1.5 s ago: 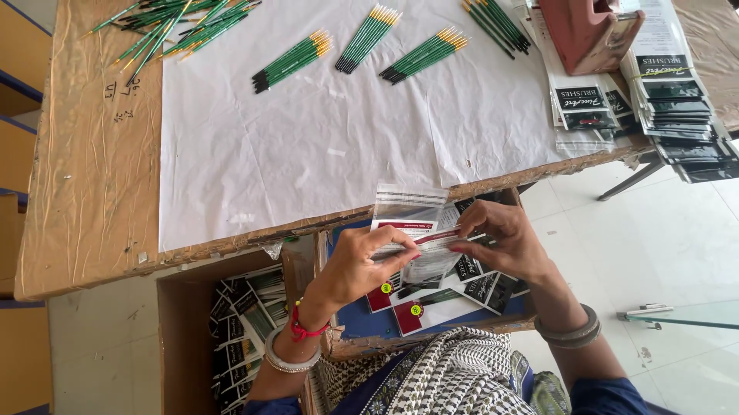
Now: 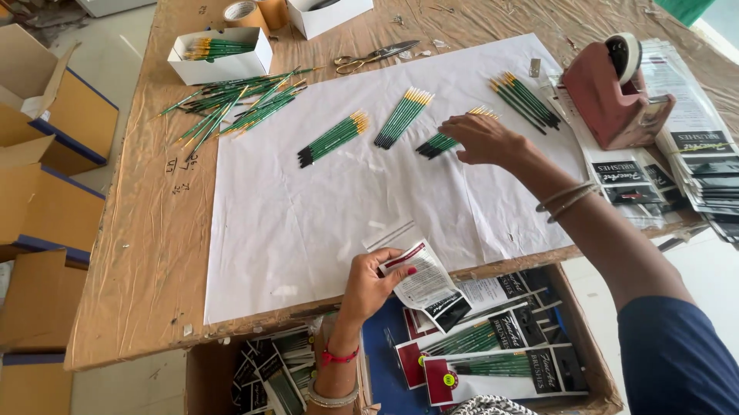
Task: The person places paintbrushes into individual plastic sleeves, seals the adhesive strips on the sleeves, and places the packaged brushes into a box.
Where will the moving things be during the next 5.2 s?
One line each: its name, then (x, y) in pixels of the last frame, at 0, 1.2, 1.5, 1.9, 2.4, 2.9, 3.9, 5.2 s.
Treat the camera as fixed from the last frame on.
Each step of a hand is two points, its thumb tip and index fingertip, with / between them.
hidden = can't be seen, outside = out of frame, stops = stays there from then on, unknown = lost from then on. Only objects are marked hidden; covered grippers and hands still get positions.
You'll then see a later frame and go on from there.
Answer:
bunch of green paintbrushes: (450, 137) (476, 238) hidden hidden hidden hidden hidden hidden
printed plastic brush sleeve: (425, 280) (450, 290) (453, 292) (479, 307) (472, 314) (470, 315) (447, 280) (462, 306)
printed plastic brush sleeve: hidden hidden hidden hidden (437, 359) (431, 337) hidden (428, 271)
left hand: (414, 268)/(413, 260) (450, 301)/(449, 279) (454, 294)/(440, 291) (469, 307)/(463, 291) (439, 278)/(408, 228) (428, 287)/(445, 269) (452, 308)/(459, 277) (444, 314)/(433, 307)
right hand: (459, 154)/(440, 128) (436, 245)/(455, 267) (502, 258)/(445, 244) (471, 335)/(463, 314) (469, 317)/(457, 321) (475, 312)/(459, 318) (522, 249)/(513, 242) (496, 304)/(502, 294)

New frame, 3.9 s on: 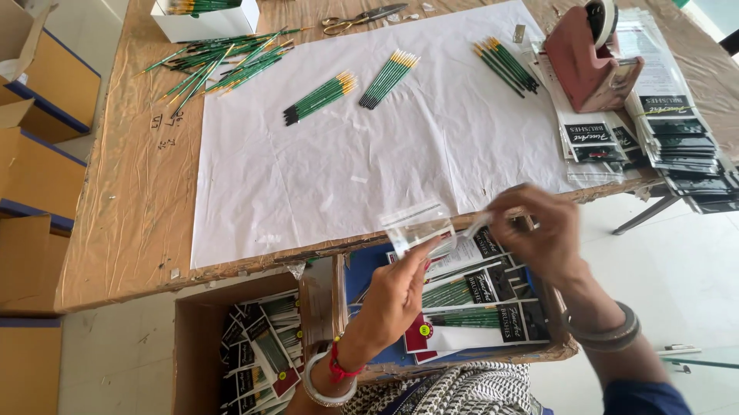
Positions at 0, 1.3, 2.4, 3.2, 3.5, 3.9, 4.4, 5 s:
bunch of green paintbrushes: (389, 78) (389, 78) (389, 78) (411, 88) (420, 84) (523, 152) (436, 231) hidden
printed plastic brush sleeve: (425, 240) (437, 264) hidden hidden hidden (472, 254) (472, 254) hidden
printed plastic brush sleeve: hidden (405, 228) (441, 279) (411, 231) (416, 232) (421, 242) (425, 261) (441, 276)
left hand: (428, 266)/(435, 236) (418, 269)/(408, 261) (434, 291)/(437, 274) (406, 227)/(405, 224) (409, 221)/(407, 218) (418, 245)/(411, 217) (424, 252)/(414, 243) (422, 278)/(400, 229)
right hand: (497, 213)/(490, 205) (469, 262)/(475, 253) (462, 253)/(469, 266) (415, 105)/(406, 90) (428, 101)/(440, 94) (506, 143)/(502, 179) (422, 178)/(416, 189) (441, 303)/(436, 282)

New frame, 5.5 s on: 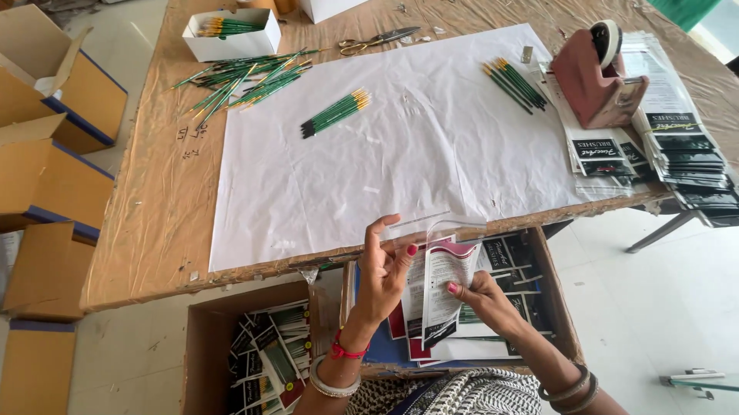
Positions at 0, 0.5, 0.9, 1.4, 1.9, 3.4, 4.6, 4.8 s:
bunch of green paintbrushes: (335, 113) (335, 113) (335, 113) (335, 113) (335, 113) (335, 113) (337, 127) (353, 121)
printed plastic brush sleeve: (446, 286) (443, 295) (427, 254) (438, 264) (453, 266) (462, 280) stops
printed plastic brush sleeve: hidden hidden hidden hidden (406, 239) (436, 258) (383, 261) (393, 263)
left hand: (412, 248)/(399, 215) (421, 250)/(432, 239) (441, 263)/(445, 249) (429, 272)/(438, 251) (421, 260)/(423, 250) (439, 277)/(436, 244) (369, 234)/(370, 236) (373, 229)/(372, 230)
right hand: (447, 290)/(448, 303) (462, 280)/(463, 300) (450, 268)/(437, 243) (587, 214)/(587, 200) (482, 251)/(487, 252) (452, 248)/(442, 240) (348, 132)/(346, 124) (358, 133)/(370, 123)

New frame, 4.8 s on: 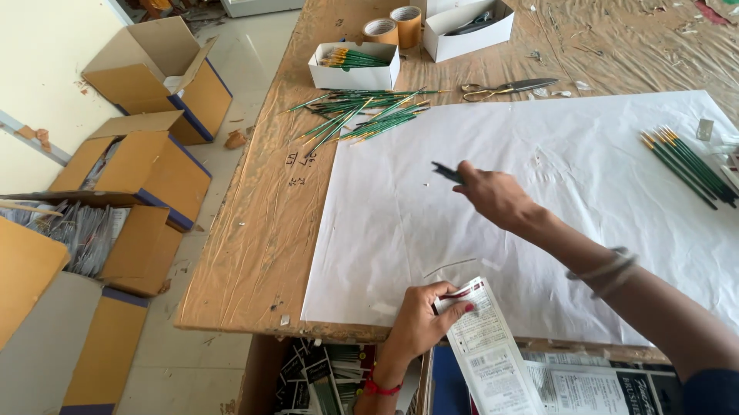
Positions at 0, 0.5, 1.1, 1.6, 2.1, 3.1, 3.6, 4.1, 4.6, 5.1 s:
bunch of green paintbrushes: (460, 178) (669, 317) (586, 397) hidden hidden hidden hidden hidden hidden hidden
printed plastic brush sleeve: (490, 352) (495, 354) (529, 363) (534, 384) (556, 407) (564, 380) (566, 382) (563, 377) outside outside
left hand: (470, 306)/(467, 304) (503, 350)/(503, 324) (553, 382)/(543, 373) outside/(522, 322) (556, 373)/(565, 368) (574, 387)/(582, 373) (565, 383)/(581, 363) (557, 369)/(557, 362) (546, 404)/(581, 410) (522, 371)/(551, 383)
right hand: (459, 188)/(473, 179) (632, 297)/(599, 324) (628, 397)/(554, 339) outside/(525, 408) (614, 387)/(610, 374) (585, 393)/(586, 365) outside (622, 377)/(629, 385) outside outside/(689, 397)

